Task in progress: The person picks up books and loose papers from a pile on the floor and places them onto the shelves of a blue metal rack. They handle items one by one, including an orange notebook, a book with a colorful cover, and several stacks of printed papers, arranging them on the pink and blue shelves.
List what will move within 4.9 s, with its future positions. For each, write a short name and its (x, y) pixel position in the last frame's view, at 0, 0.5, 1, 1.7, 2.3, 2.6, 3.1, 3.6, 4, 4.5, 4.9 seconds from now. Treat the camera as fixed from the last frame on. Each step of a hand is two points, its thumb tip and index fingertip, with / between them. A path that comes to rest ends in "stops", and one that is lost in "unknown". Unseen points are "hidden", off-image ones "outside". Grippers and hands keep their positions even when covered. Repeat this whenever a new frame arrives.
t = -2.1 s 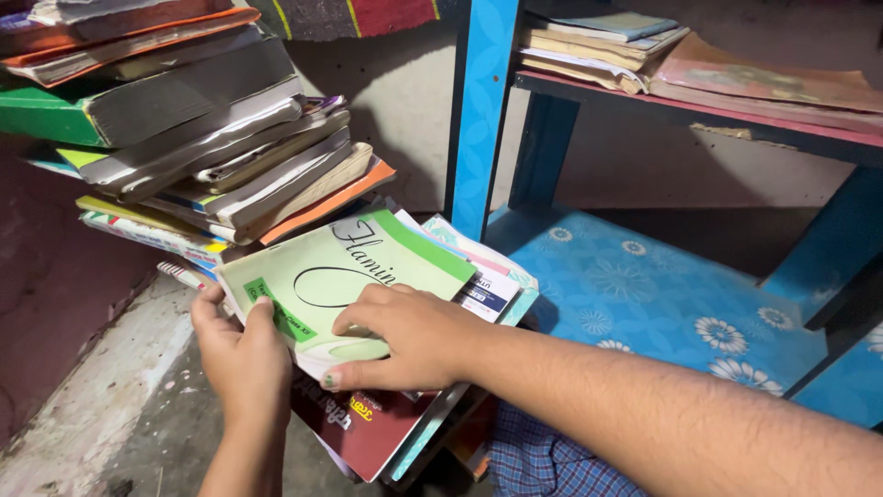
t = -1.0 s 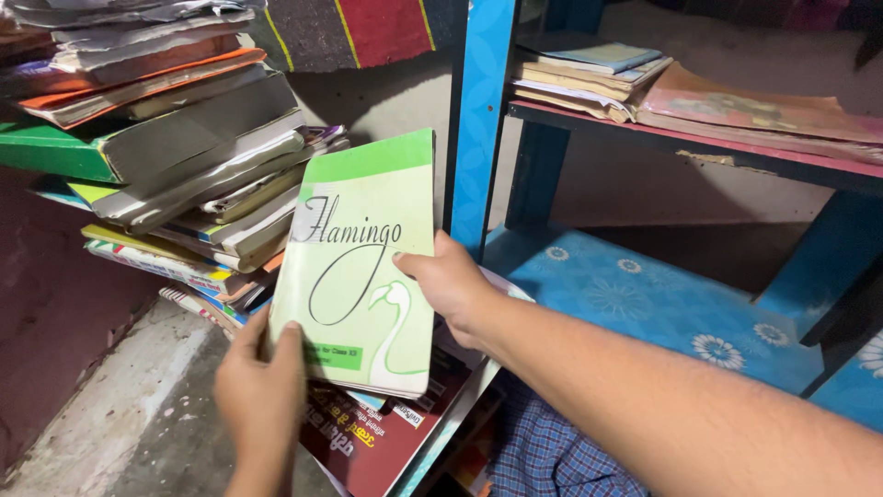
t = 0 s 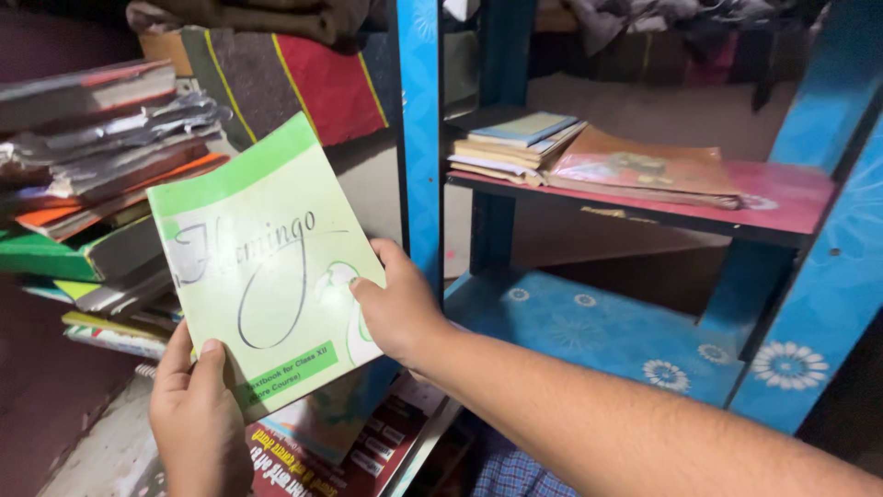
green Flamingo textbook: (269, 265) (372, 171) (538, 138) (603, 99) (615, 136) (634, 148) (659, 148) (671, 149) (671, 146) (666, 144) (661, 144)
left hand: (212, 343)/(203, 311) (347, 238)/(278, 207) (510, 190)/(493, 173) (574, 125)/(568, 111) (597, 134)/(583, 123) (623, 148)/(600, 140) (630, 156)/(586, 138) (630, 157)/(599, 148) (622, 157)/(610, 149) (630, 147)/(613, 150) (632, 146)/(609, 151)
right hand: (351, 278)/(353, 253) (473, 194)/(477, 162) (638, 157)/(632, 138) (697, 112)/(700, 96) (694, 133)/(713, 110) (694, 142)/(730, 118) (678, 165)/(709, 146) (697, 172)/(715, 151) (694, 170)/(715, 153) (693, 168)/(711, 156) (689, 167)/(705, 153)

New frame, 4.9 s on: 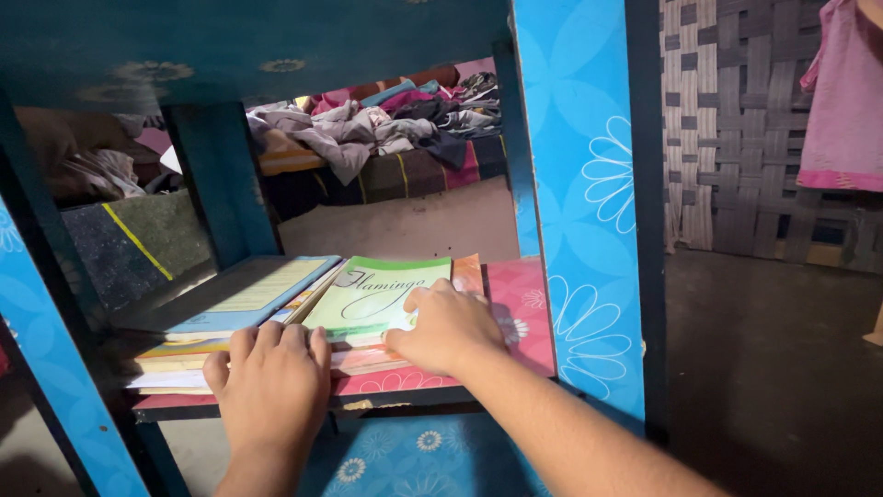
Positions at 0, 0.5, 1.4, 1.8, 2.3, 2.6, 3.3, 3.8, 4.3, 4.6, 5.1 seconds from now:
green Flamingo textbook: (379, 297) (380, 296) (376, 302) (355, 319) stops
left hand: (318, 335)/(299, 344) (320, 333)/(307, 341) (312, 349)/(302, 343) (266, 391)/(232, 321) outside outside outside outside outside outside outside
right hand: (390, 343)/(412, 308) (390, 345)/(400, 318) (384, 350)/(401, 297) (313, 361)/(286, 291) outside unknown

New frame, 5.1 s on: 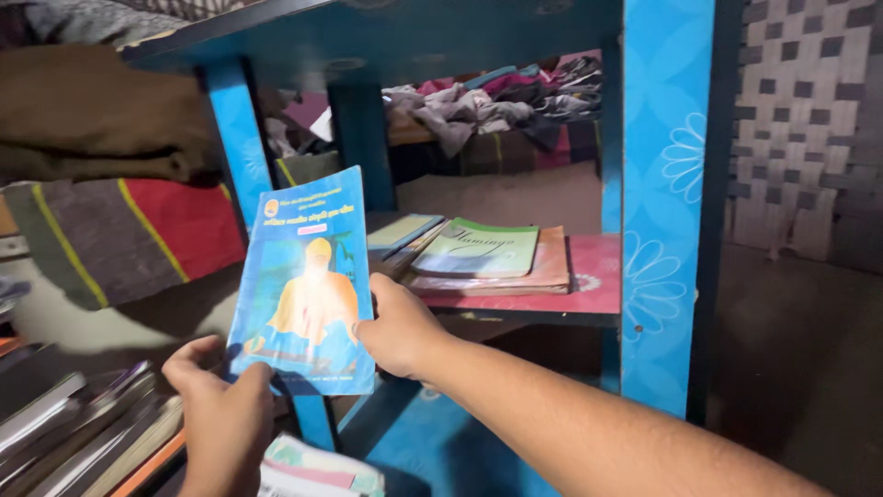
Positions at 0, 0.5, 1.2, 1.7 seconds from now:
blue booklet with portrait and map covers: (306, 283) (426, 219) (466, 250) (479, 244)
left hand: (261, 363)/(225, 341) (400, 257)/(383, 235) (453, 273)/(427, 253) (458, 278)/(434, 261)
right hand: (352, 327)/(348, 298) (460, 225)/(465, 201) (476, 254)/(496, 238) (476, 272)/(483, 258)

